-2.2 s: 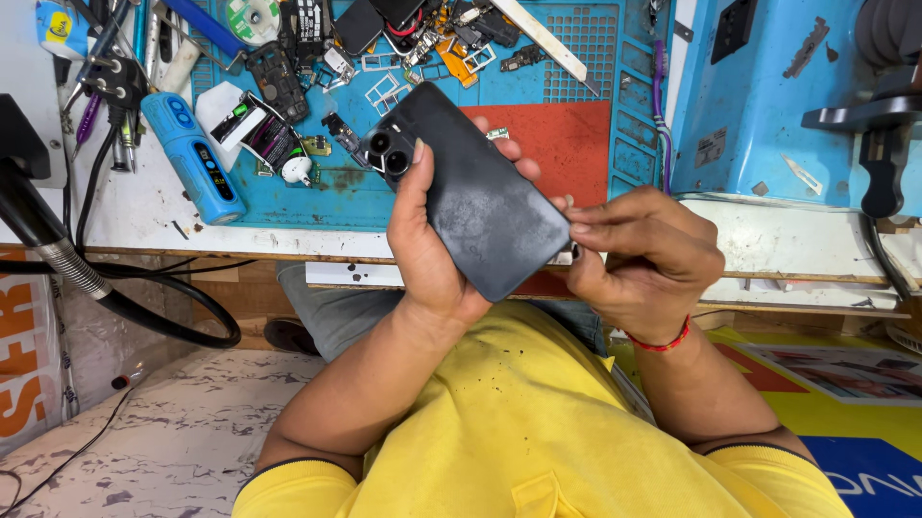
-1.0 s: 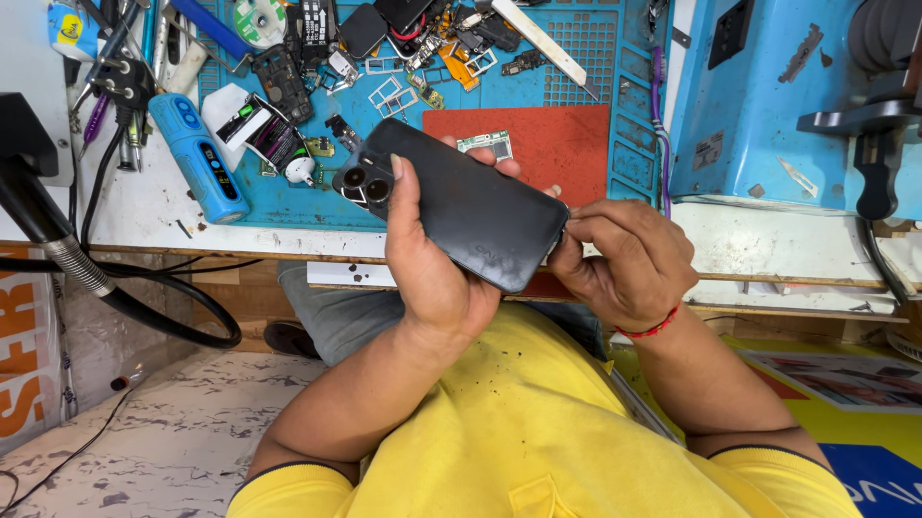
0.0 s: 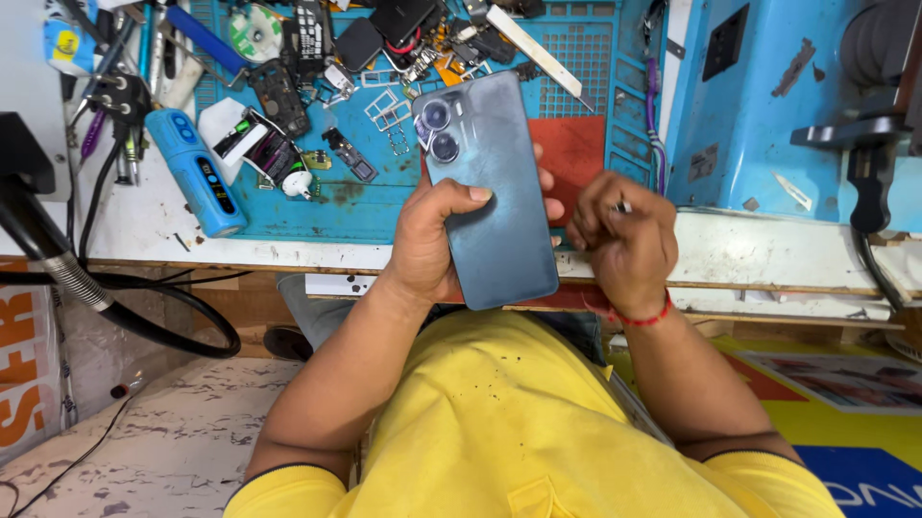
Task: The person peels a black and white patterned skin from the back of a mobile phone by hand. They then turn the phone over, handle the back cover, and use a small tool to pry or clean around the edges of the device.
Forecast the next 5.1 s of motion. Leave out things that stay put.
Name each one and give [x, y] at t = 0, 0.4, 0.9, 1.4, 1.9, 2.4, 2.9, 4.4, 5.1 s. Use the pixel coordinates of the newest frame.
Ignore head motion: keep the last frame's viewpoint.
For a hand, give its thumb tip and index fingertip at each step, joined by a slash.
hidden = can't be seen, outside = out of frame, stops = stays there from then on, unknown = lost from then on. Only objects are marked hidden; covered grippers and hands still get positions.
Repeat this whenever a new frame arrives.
dark smartphone: [487, 190] [515, 176] [550, 236] [535, 233] [522, 232] [498, 226] [457, 164] [571, 97] [576, 95]
left hand: [479, 188]/[532, 140] [508, 196]/[556, 160] [542, 285]/[551, 202] [558, 284]/[526, 192] [560, 275]/[512, 182] [354, 179]/[486, 206] [494, 169]/[450, 107] [618, 141]/[499, 25] [620, 142]/[510, 28]
right hand: [620, 211]/[614, 231] [664, 227]/[645, 229] [579, 243]/[597, 186] [590, 235]/[626, 243] [600, 250]/[592, 251] [565, 238]/[596, 207] [504, 278]/[537, 262] [564, 234]/[578, 212] [569, 231]/[581, 202]

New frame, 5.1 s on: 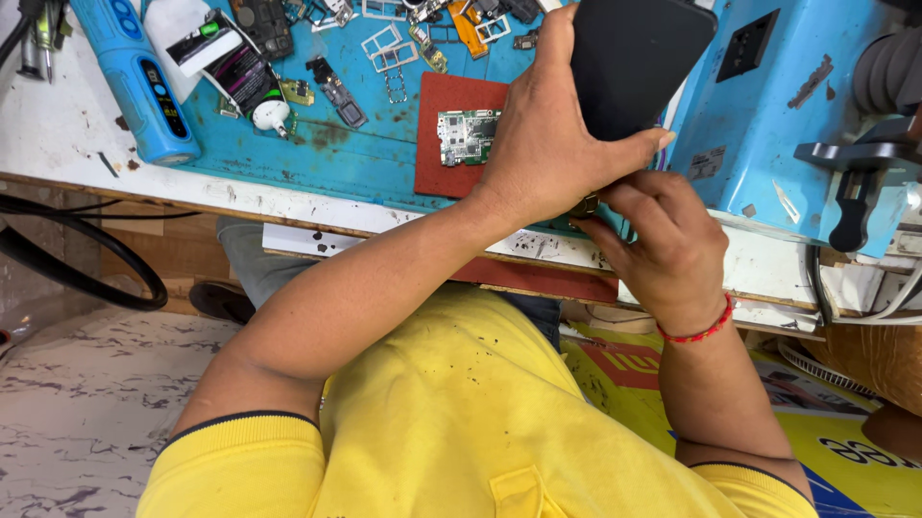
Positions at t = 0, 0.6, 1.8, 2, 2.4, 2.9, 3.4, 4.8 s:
dark smartphone: [631, 79] [633, 79] [534, 129] [523, 123] [434, 104] [425, 134] [474, 209] [495, 248]
left hand: [662, 137]/outside [661, 138]/[581, 4] [633, 145]/[517, 109] [628, 135]/[500, 95] [523, 80]/[412, 60] [512, 125]/[379, 103] [584, 212]/[433, 189] [600, 251]/[449, 257]
right hand: [585, 220]/[608, 193] [584, 224]/[597, 198] [604, 153]/[620, 168] [615, 121]/[623, 141] [635, 163]/[628, 163] [550, 184]/[585, 156] [564, 179]/[579, 172] [567, 190]/[571, 173]

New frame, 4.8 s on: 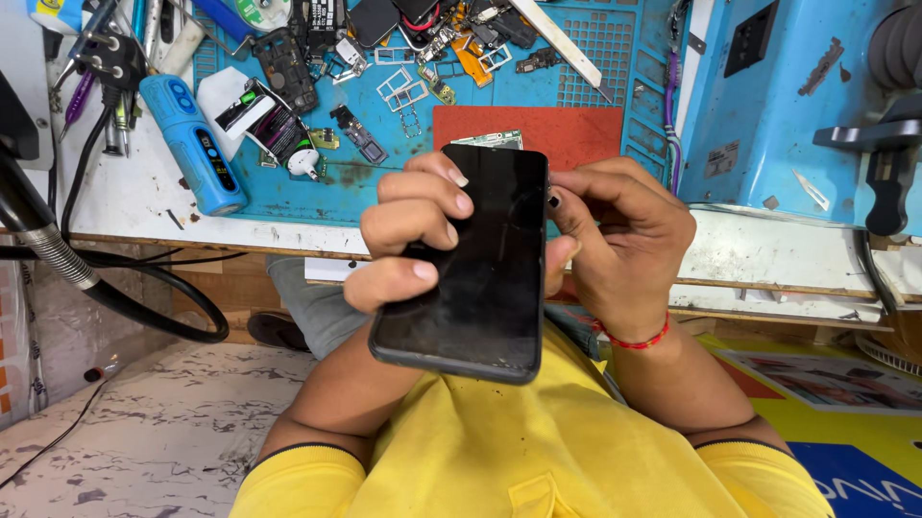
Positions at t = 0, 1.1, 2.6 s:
dark smartphone: [473, 259] [435, 119] hidden
left hand: [578, 252]/[427, 271] [433, 81]/[406, 67] [544, 196]/[571, 201]
right hand: [556, 194]/[558, 177] [619, 212]/[599, 221] unknown

